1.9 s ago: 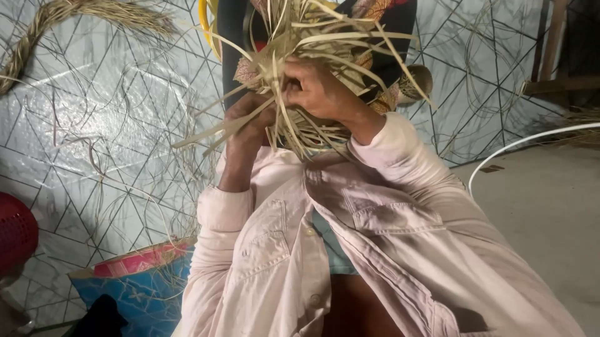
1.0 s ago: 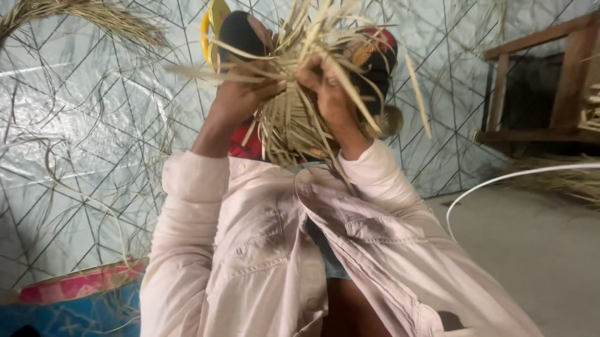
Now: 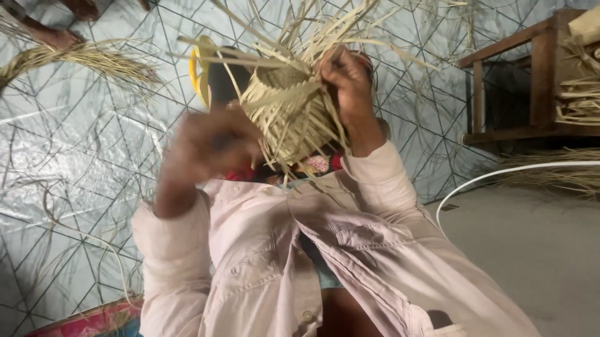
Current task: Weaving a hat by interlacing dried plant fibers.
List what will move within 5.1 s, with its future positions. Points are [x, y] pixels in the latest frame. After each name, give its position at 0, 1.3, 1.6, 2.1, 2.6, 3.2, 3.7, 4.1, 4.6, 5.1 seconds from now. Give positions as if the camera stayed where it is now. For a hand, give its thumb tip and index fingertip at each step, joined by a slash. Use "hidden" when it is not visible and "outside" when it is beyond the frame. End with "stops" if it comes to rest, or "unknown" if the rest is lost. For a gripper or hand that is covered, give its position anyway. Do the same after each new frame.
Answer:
partly woven straw hat: [292, 108] [267, 116] [271, 116] [275, 118] [276, 113] [280, 118] [280, 118] stops
left hand: [259, 156]/[257, 146] [247, 138]/[251, 132] [245, 138]/[253, 130] [245, 129]/[243, 128] [252, 132]/[247, 132] [254, 131]/[254, 126] [253, 134]/[253, 130] [253, 131]/[255, 130] [248, 135]/[253, 131] [247, 136]/[252, 125]
right hand: [322, 70]/[326, 69] [279, 147]/[284, 142] [267, 127]/[267, 122] [250, 114]/[253, 116] [267, 151]/[273, 138] [273, 121]/[280, 126] [272, 133]/[283, 135] [278, 114]/[286, 105] [260, 115]/[265, 118] [276, 136]/[274, 136]

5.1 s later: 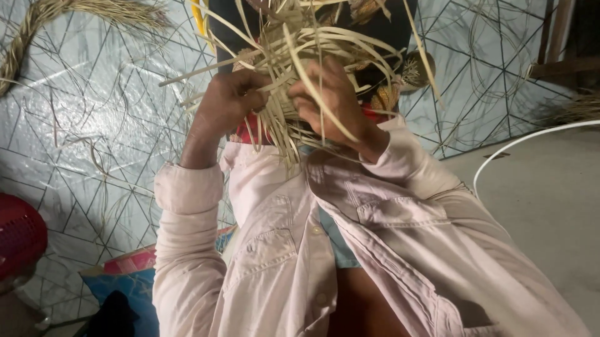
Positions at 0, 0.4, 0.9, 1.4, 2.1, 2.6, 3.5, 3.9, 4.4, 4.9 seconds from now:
left hand: [262, 100]/[268, 86] [265, 104]/[270, 85] [274, 80]/[273, 95] [284, 85]/[281, 87] [267, 110]/[263, 90] [270, 101]/[265, 91] [265, 79]/[271, 76] [264, 81]/[269, 77] [261, 84]/[265, 81] [256, 103]/[255, 95]
right hand: [295, 99]/[293, 100] [301, 70]/[313, 78] [307, 63]/[300, 64] [309, 77]/[323, 79] [300, 82]/[302, 77] [301, 81]/[307, 80] [289, 142]/[274, 141] [310, 66]/[310, 61] [312, 82]/[294, 76] [294, 89]/[293, 93]

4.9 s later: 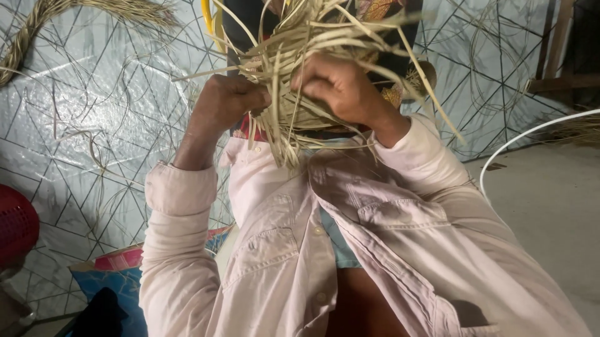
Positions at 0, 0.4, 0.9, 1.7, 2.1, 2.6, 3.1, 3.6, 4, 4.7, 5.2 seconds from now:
partly woven straw hat: [295, 77] [300, 79] [310, 71] [300, 67] [305, 66] [308, 76] [300, 76] [297, 83] [300, 50] [302, 62] [304, 73]
left hand: [265, 100]/[264, 92] [268, 111]/[270, 102] [268, 99]/[271, 92] [271, 99]/[272, 89] [277, 95]/[279, 95] [269, 94]/[273, 94] [266, 101]/[269, 98] [263, 104]/[265, 101] [278, 82]/[274, 77] [271, 82]/[272, 85] [270, 106]/[256, 101]
right hand: [305, 86]/[304, 91] [272, 98]/[268, 90] [279, 87]/[290, 90] [312, 83]/[307, 84] [296, 91]/[285, 86] [289, 116]/[282, 108] [315, 92]/[305, 89] [296, 113]/[296, 86] [296, 102]/[286, 84] [296, 81]/[284, 89] [285, 108]/[276, 99]

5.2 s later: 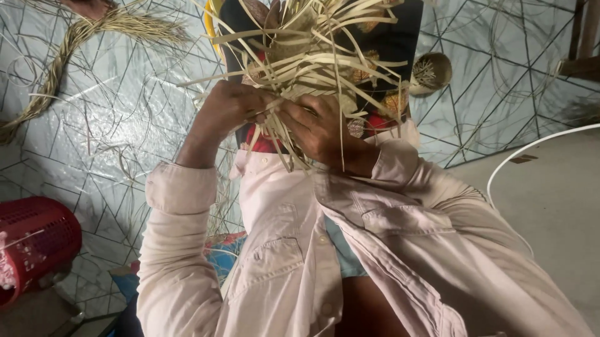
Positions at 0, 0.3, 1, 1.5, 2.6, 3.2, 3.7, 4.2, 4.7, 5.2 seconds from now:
partly woven straw hat: [305, 82] [309, 83] [308, 87] [308, 87] [301, 90] [291, 95] [295, 97] [300, 89] [301, 96] [295, 91]
left hand: [273, 117]/[260, 112] [254, 109]/[256, 111] [263, 124]/[265, 120] [262, 125]/[263, 120] [265, 117]/[265, 115] [266, 115]/[268, 114] [272, 119]/[266, 124] [274, 119]/[273, 121] [282, 128]/[273, 113] [268, 116]/[270, 117]
right hand: [287, 119]/[277, 111] [290, 124]/[278, 119] [285, 133]/[273, 123] [285, 132]/[275, 124] [295, 102]/[301, 81] [298, 86]/[297, 82] [322, 130]/[326, 128] [283, 113]/[285, 115] [278, 102]/[280, 104] [282, 114]/[292, 115]

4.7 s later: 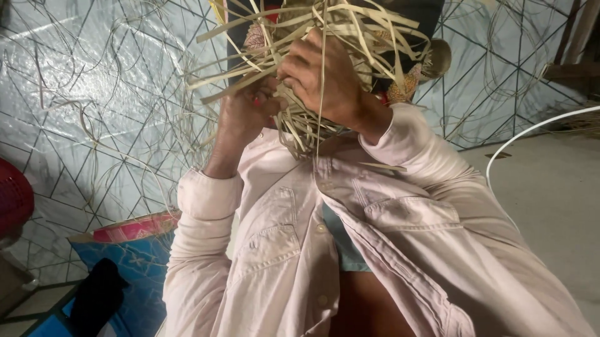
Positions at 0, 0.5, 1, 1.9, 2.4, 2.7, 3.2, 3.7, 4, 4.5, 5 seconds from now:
partly woven straw hat: [309, 70] [304, 63] [311, 60] [311, 59] [316, 58] [319, 63] [317, 64] [320, 68] [319, 67] [316, 65] [310, 55]
left hand: [283, 103]/[275, 87] [272, 89]/[273, 91] [290, 88]/[284, 97] [279, 81]/[277, 83] [282, 79]/[280, 80] [282, 74]/[279, 83] [286, 78]/[277, 90] [290, 91]/[278, 98] [288, 92]/[277, 99] [281, 79]/[281, 87] [283, 73]/[282, 77]
right hand: [284, 74]/[286, 76] [287, 89]/[298, 91] [286, 89]/[304, 95] [297, 65]/[295, 61] [277, 54]/[282, 44] [275, 43]/[278, 41] [264, 38]/[275, 38] [278, 45]/[283, 46] [273, 50]/[280, 47] [274, 50]/[282, 47] [293, 107]/[298, 110]

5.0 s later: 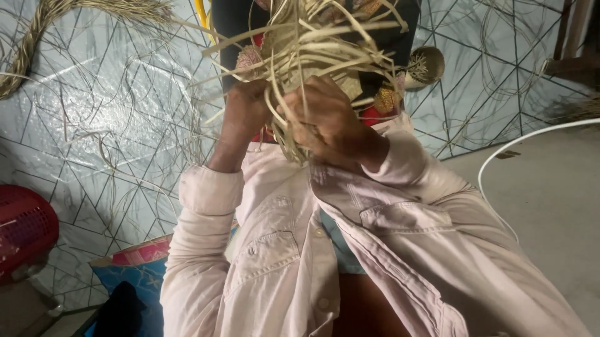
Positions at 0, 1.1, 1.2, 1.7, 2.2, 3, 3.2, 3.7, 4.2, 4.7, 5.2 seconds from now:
partly woven straw hat: [302, 70] [303, 74] [305, 73] [309, 77] [311, 74] [310, 71] [305, 70] [303, 70] [312, 71] [306, 70] [312, 60]
left hand: [279, 88]/[278, 92] [279, 109]/[271, 113] [279, 109]/[271, 115] [278, 96]/[273, 103] [285, 95]/[272, 98] [278, 88]/[280, 93] [282, 85]/[279, 92] [288, 89]/[278, 103] [295, 101]/[282, 105] [290, 94]/[273, 103] [290, 91]/[283, 98]
right hand: [288, 118]/[293, 122] [300, 85]/[308, 84] [302, 78]/[309, 78] [292, 77]/[289, 59] [289, 76]/[284, 65] [286, 75]/[296, 78] [292, 114]/[300, 100] [301, 101]/[311, 99] [298, 70]/[294, 91] [305, 81]/[313, 74] [297, 90]/[306, 76]

